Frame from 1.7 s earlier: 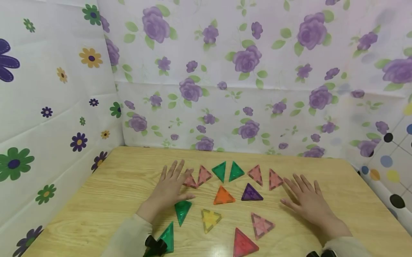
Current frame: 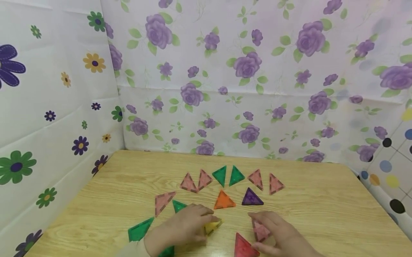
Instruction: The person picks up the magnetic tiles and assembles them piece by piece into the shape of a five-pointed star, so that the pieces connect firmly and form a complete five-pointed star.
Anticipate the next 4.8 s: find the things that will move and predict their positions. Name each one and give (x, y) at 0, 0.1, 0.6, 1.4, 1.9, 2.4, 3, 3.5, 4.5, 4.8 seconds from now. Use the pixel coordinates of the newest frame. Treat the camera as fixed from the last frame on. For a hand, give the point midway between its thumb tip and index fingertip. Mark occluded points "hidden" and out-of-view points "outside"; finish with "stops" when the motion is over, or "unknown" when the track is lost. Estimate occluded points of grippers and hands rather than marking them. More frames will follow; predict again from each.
yellow triangle tile: (211, 226) (211, 225) (213, 227) (223, 234) (225, 233) hidden hidden hidden hidden hidden
red triangle tile: (243, 248) (243, 248) (243, 247) (241, 242) (237, 237) (238, 232) (242, 236) stops
left hand: (211, 227) (211, 227) (213, 232) (221, 240) (224, 238) (232, 232) stops
right hand: (246, 226) (243, 230) (236, 244) (235, 238) (232, 232) (238, 225) (250, 229) (249, 227) (246, 227) (245, 226)

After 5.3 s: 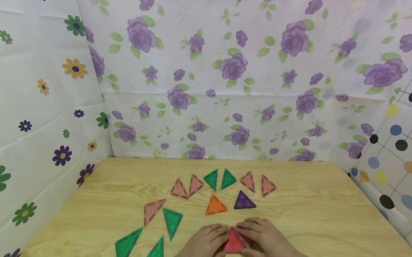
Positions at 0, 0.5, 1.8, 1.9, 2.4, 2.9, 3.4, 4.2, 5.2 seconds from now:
orange triangle tile: (216, 206) (216, 206) (219, 212) (219, 213) (221, 217) stops
purple triangle tile: (243, 201) (243, 201) (243, 201) (243, 201) (243, 201) (243, 201) (243, 201) (241, 202) (242, 210)
left hand: (226, 239) (223, 228) (216, 221) (216, 221) (216, 224) stops
right hand: (235, 235) (235, 235) (235, 235) (235, 235) (235, 236) (236, 228) (239, 205) (238, 200) (239, 207)

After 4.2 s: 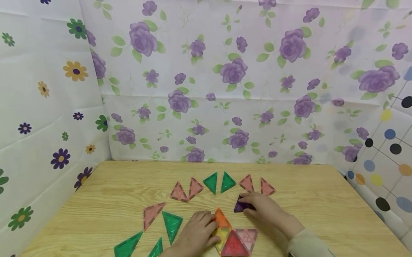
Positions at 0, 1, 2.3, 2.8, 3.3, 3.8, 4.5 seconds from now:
purple triangle tile: (241, 205) (242, 213) (240, 221) stops
left hand: (218, 230) (218, 230) (217, 231) (218, 231) (218, 226) (225, 204) (237, 188)
right hand: (238, 203) (239, 209) (236, 219) (237, 219) (238, 216) (247, 201) (255, 186)

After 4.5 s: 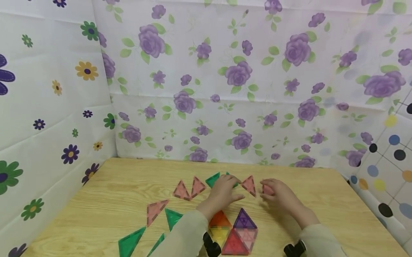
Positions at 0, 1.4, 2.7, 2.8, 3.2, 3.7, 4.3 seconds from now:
left hand: (239, 188) (250, 193) (230, 177) (226, 176) (217, 177) (214, 181) (216, 184)
right hand: (256, 187) (258, 192) (257, 181) (256, 180) (246, 178) (233, 177) (226, 185)

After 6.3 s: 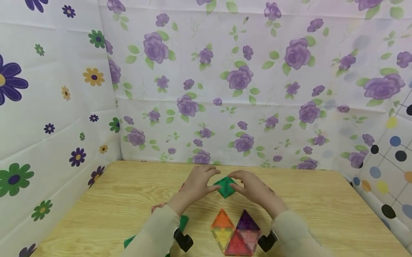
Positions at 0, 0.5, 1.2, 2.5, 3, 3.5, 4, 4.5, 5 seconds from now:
left hand: (217, 179) (200, 176) (189, 186) (190, 192) (192, 192) (189, 183) (191, 185) (183, 196) (171, 208)
right hand: (225, 180) (220, 180) (203, 181) (197, 194) (196, 194) (197, 184) (203, 186) (199, 202) (183, 216)

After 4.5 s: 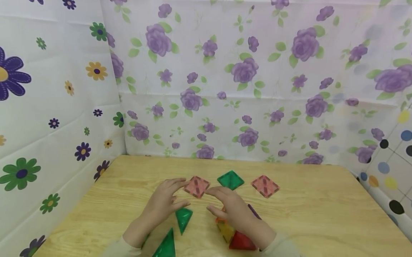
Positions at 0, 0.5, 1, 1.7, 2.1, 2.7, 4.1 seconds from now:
pink right triangle tile: (161, 203) (161, 203) (165, 205) (171, 206) (177, 208) (186, 213) (194, 219)
green right triangle tile: (183, 218) (183, 218) (182, 217) (189, 215) (194, 215) (202, 214) (205, 216)
left hand: (188, 191) (176, 203) (170, 205) (175, 204) (181, 206) (190, 213) (198, 219)
right hand: (204, 198) (187, 211) (182, 222) (188, 224) (192, 224) (198, 225) (201, 228)

